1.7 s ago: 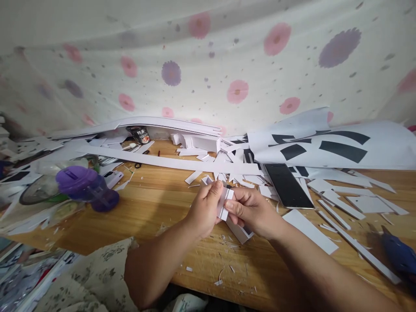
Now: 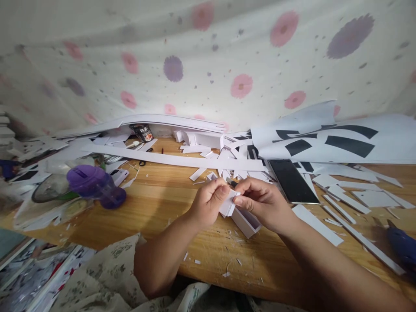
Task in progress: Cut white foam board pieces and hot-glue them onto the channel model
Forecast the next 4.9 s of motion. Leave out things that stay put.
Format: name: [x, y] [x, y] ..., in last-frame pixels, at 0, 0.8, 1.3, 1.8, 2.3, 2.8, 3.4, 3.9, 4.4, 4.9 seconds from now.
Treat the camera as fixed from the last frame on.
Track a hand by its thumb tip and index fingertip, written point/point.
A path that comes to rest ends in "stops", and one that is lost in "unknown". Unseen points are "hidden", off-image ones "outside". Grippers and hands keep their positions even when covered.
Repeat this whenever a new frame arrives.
small white foam board panel: [228, 204] [230, 192] [232, 190] [223, 180] [214, 175] [209, 171] [208, 170] [210, 172] [217, 178] [216, 175]
black utility knife: hidden hidden hidden hidden [254, 198] [247, 168] [235, 187] [237, 187] [244, 186] [244, 188]
narrow white foam offcut strip: hidden hidden hidden [224, 177] [218, 171] [211, 167] [209, 166] [211, 170] [218, 176] [216, 174]
left hand: [230, 184]/[226, 199] [225, 188]/[233, 191] [224, 186]/[236, 189] [227, 179]/[226, 179] [219, 171]/[214, 171] [214, 167]/[210, 169] [212, 167]/[209, 168] [214, 168]/[210, 170] [221, 174]/[217, 173] [221, 171]/[217, 172]
right hand: [233, 198]/[237, 199] [232, 198]/[230, 185] [235, 193]/[235, 188] [236, 194]/[233, 187] [244, 190]/[241, 185] [252, 174]/[246, 170] [237, 192]/[234, 183] [240, 192]/[236, 182] [247, 190]/[244, 183] [247, 193]/[245, 187]

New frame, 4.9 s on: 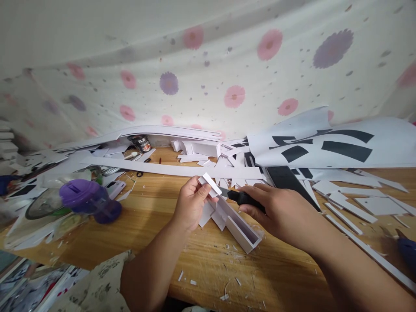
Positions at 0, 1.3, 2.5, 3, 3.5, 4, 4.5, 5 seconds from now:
small white foam board panel: [209, 186] [213, 193] [214, 191] [218, 193] [214, 196] [219, 201] stops
black utility knife: [241, 198] [246, 195] [253, 209] stops
blue hot glue gun: [408, 252] [408, 252] hidden outside [250, 189] [255, 194] stops
narrow white foam offcut strip: [212, 184] [238, 247] stops
left hand: [213, 182]/[211, 183] [217, 191]/[215, 189] [210, 187]/[207, 188] [213, 186]/[211, 191] [209, 184]/[208, 192] [214, 189]/[212, 197] stops

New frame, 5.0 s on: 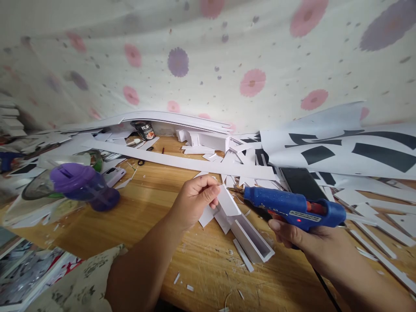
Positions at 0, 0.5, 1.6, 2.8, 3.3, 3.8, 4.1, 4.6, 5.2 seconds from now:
small white foam board panel: [228, 201] [227, 197] [222, 189] [214, 181] [219, 181] [222, 182] [222, 183] [220, 182] [217, 179]
blue hot glue gun: [292, 210] [291, 205] [296, 207] [301, 206] hidden hidden [327, 213] [322, 214] [315, 215]
left hand: [222, 186]/[218, 195] [221, 184]/[217, 192] [213, 180]/[212, 184] [206, 171]/[203, 176] [213, 176]/[205, 181] [215, 177]/[208, 182] [214, 177]/[208, 182] [214, 177]/[206, 181] [211, 175]/[204, 181]
right hand: [268, 219]/[272, 224] [268, 217]/[273, 225] [267, 217]/[279, 230] [269, 218]/[275, 220] [272, 218]/[279, 213] [275, 215]/[280, 217] [275, 215]/[281, 216] [273, 219]/[286, 227] [273, 218]/[279, 221]

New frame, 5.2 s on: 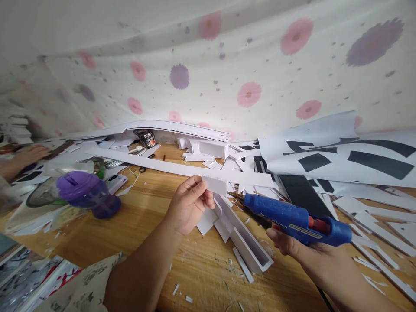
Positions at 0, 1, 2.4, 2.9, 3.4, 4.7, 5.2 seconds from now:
small white foam board panel: [215, 187] [211, 217] [218, 215] stops
blue hot glue gun: [296, 221] [282, 206] [264, 216] [263, 216] [261, 216] [260, 217] [257, 217]
left hand: [210, 183]/[203, 188] [209, 213]/[200, 219] [216, 214]/[206, 221] stops
right hand: [270, 226]/[276, 229] [262, 209]/[266, 207] [247, 223]/[255, 223] [246, 224]/[252, 221] [247, 224]/[253, 222] [258, 228]/[262, 227] [257, 228]/[257, 227]

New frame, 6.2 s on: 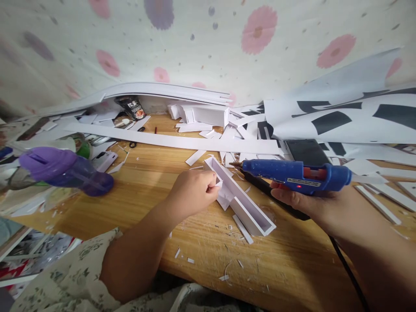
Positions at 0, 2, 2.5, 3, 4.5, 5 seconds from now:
small white foam board panel: [218, 185] [206, 173] [205, 195] [204, 229] [212, 237] [213, 239]
white foam board channel model: [236, 196] [233, 194] [237, 212] [234, 216] [229, 217] [229, 217]
left hand: [214, 185]/[206, 194] [211, 173]/[218, 167] [204, 190]/[204, 192] [199, 226]/[198, 235] [208, 238]/[208, 246] [209, 241]/[214, 235]
right hand: [272, 188]/[270, 183] outside outside unknown

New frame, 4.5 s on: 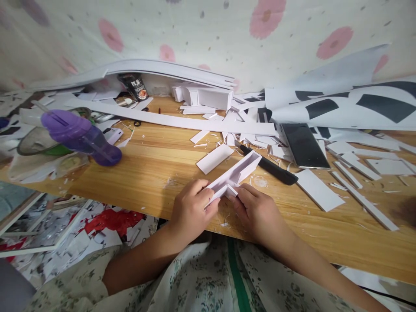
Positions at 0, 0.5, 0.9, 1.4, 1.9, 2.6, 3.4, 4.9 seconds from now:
small white foam board panel: [216, 195] [218, 195] [218, 196] [217, 195] [217, 195] [206, 188] [230, 180] [248, 158]
white foam board channel model: [232, 179] [232, 177] [232, 178] [231, 177] [231, 177] [226, 160] [235, 145] [247, 128]
blue hot glue gun: outside outside outside outside outside outside outside [393, 204]
left hand: [213, 195]/[213, 202] [214, 196]/[218, 193] [214, 196]/[217, 194] [214, 196]/[217, 194] [215, 196]/[217, 194] [206, 187]/[208, 186] [221, 172]/[220, 153] [242, 151]/[253, 148]
right hand: [231, 196]/[229, 199] [234, 196]/[227, 188] [234, 196]/[226, 189] [233, 198]/[229, 196] [234, 196]/[230, 198] [248, 195]/[246, 181] [260, 159]/[249, 157] [344, 205]/[347, 193]

